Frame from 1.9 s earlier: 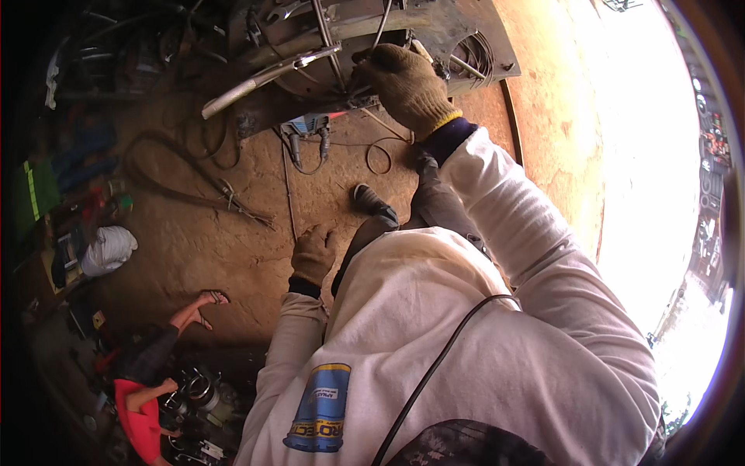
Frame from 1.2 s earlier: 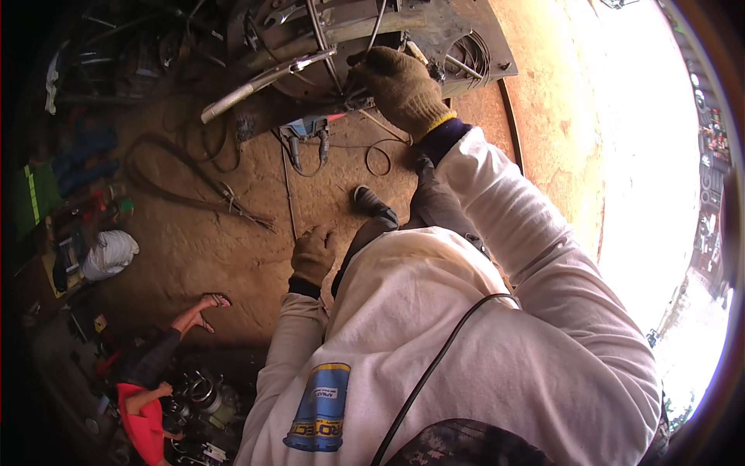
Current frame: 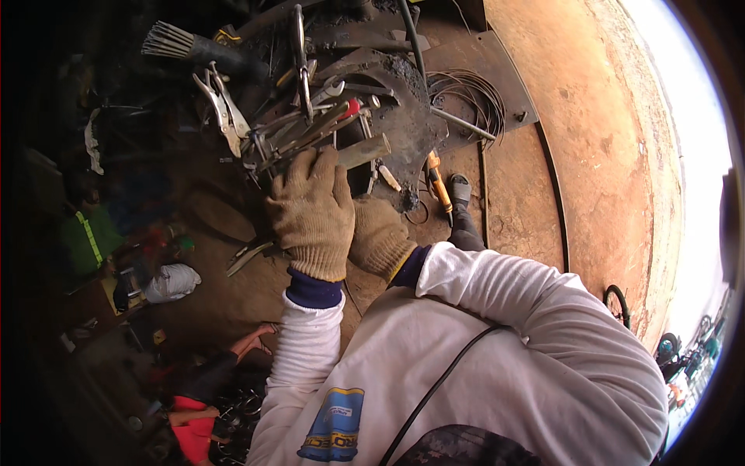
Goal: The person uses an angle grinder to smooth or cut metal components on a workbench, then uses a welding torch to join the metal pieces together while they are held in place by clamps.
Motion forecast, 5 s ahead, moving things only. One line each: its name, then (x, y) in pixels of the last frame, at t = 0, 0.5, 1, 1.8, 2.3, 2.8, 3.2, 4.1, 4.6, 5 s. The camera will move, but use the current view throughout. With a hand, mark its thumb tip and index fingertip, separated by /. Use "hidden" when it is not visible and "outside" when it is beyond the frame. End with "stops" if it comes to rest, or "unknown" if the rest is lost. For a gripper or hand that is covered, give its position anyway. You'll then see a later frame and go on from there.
thin curved metal rod: (335, 140) (340, 164) (336, 147) (344, 190) (342, 196) (346, 194) (345, 192) (342, 195) (345, 188) (340, 203)
left hand: (337, 168)/(330, 151) (341, 170)/(328, 149) (321, 194)/(336, 170) (343, 171)/(363, 157) (338, 177)/(392, 161) (343, 176)/(398, 159) (348, 175)/(385, 153) (335, 168)/(349, 161) (335, 172)/(343, 163) (325, 182)/(339, 171)
right hand: (333, 232)/(337, 216) (337, 245)/(340, 225) (336, 224)/(336, 209) (350, 216)/(352, 186) (346, 228)/(349, 211) (345, 218)/(346, 208) (343, 218)/(344, 207) (402, 237)/(402, 218) (341, 223)/(346, 207) (337, 230)/(339, 215)

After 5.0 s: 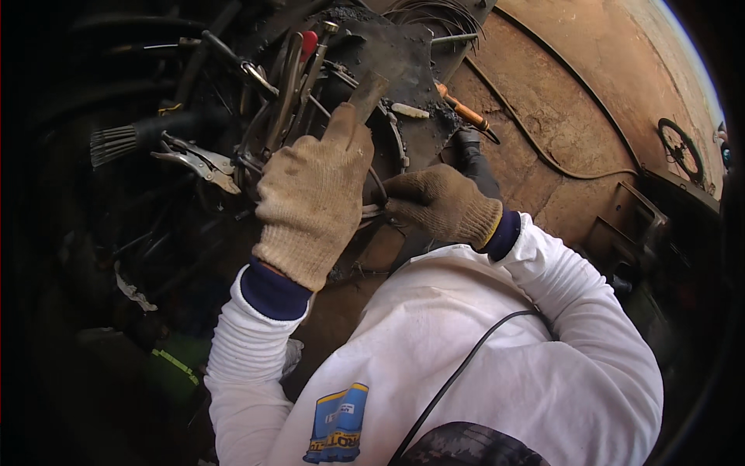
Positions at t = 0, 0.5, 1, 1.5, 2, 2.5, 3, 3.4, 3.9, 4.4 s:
left hand: (343, 162)/(349, 140) (341, 156)/(363, 133) (350, 144)/(360, 127) (367, 144)/(367, 134) (364, 142)/(363, 131) (346, 145)/(355, 125) (348, 177)/(355, 146) (351, 179)/(353, 158) (357, 182)/(360, 155) (372, 159)/(361, 134)
right hand: (390, 208)/(383, 192) (405, 189)/(389, 179) (450, 181)/(435, 165) (426, 197)/(415, 183) (415, 190)/(405, 172) (411, 191)/(399, 168) (417, 193)/(401, 186) (432, 114)/(411, 100) (426, 140)/(419, 118) (368, 44)/(343, 36)

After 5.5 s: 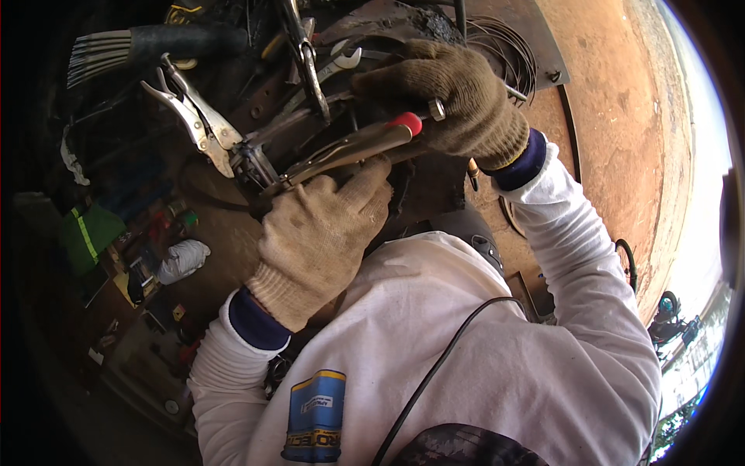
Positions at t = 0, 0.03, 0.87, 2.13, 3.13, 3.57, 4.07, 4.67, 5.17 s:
orange angle grinder: (473, 168) (473, 168) (473, 168) (473, 168) (473, 168) (473, 168) (473, 168) (433, 96) (430, 95)
thin curved metal rod: (354, 121) (354, 122) (361, 119) (361, 119) (394, 79) (434, 113) (439, 136) (438, 153) (448, 165)
left hand: (369, 227)/(365, 195) (368, 227)/(364, 194) (347, 211)/(368, 189) (371, 194)/(388, 169) (373, 201)/(395, 185) (445, 241)/(446, 204) (413, 180)/(423, 157) (410, 172)/(420, 151) (416, 180)/(425, 150)
right hand: (385, 136)/(360, 82) (386, 137)/(360, 83) (405, 120)/(388, 69) (455, 241)/(461, 225) (355, 206)/(367, 184) (384, 251)/(388, 226) (478, 213)/(476, 197) (460, 154)/(474, 142) (441, 153)/(446, 144)

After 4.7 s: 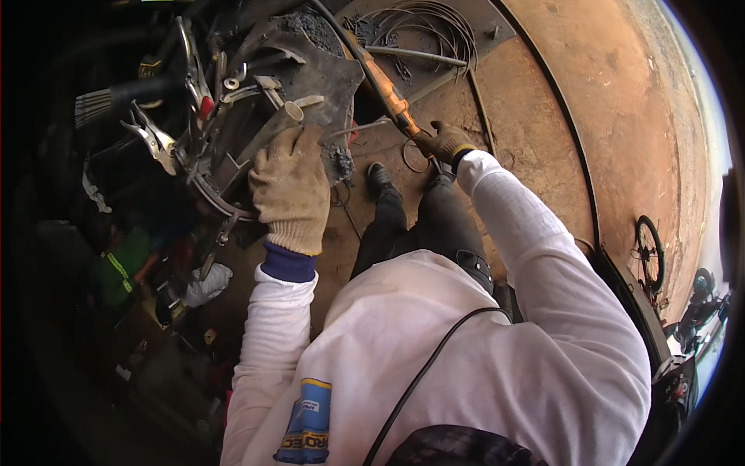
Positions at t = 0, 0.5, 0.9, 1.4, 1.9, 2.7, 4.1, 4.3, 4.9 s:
orange angle grinder: (382, 89) (384, 90) (420, 84) (483, 71) (560, 125) (554, 115) (540, 148) (545, 145) (501, 108)
thin curved metal rod: (349, 130) (347, 136) (340, 135) (340, 135) (340, 135) (340, 135) hidden hidden (361, 77)
left hand: (311, 151)/(314, 129) (316, 156)/(310, 126) (329, 195)/(319, 166) (481, 189)/(455, 133) (577, 194)/(577, 152) (568, 188)/(564, 140) (327, 144)/(332, 123) (336, 132)/(339, 108) (348, 101)/(342, 89)
right hand: (417, 139)/(437, 126) (404, 143)/(412, 135) (443, 160)/(452, 151) (466, 169)/(482, 159) (532, 263)/(509, 199) (584, 186)/(563, 109) (525, 158)/(524, 126) (524, 152)/(526, 122) (477, 123)/(480, 99)

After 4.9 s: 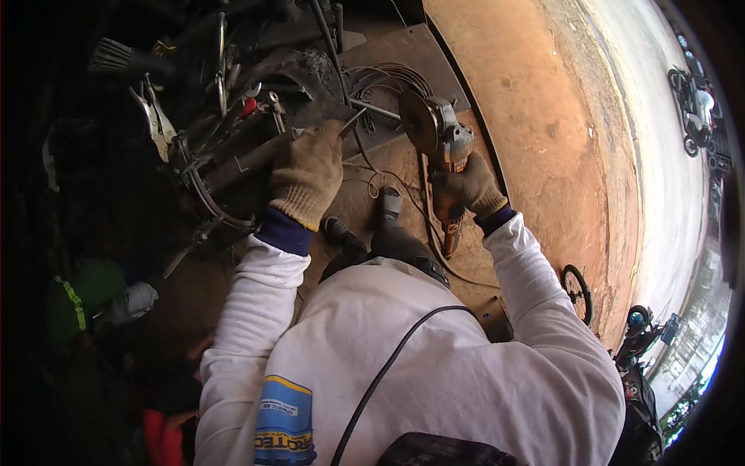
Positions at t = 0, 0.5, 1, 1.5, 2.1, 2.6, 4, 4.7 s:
orange angle grinder: (451, 165) (438, 159) (433, 155) stops
right hand: (430, 175)/(435, 157) (422, 175)/(424, 152) (417, 171)/(418, 148) stops

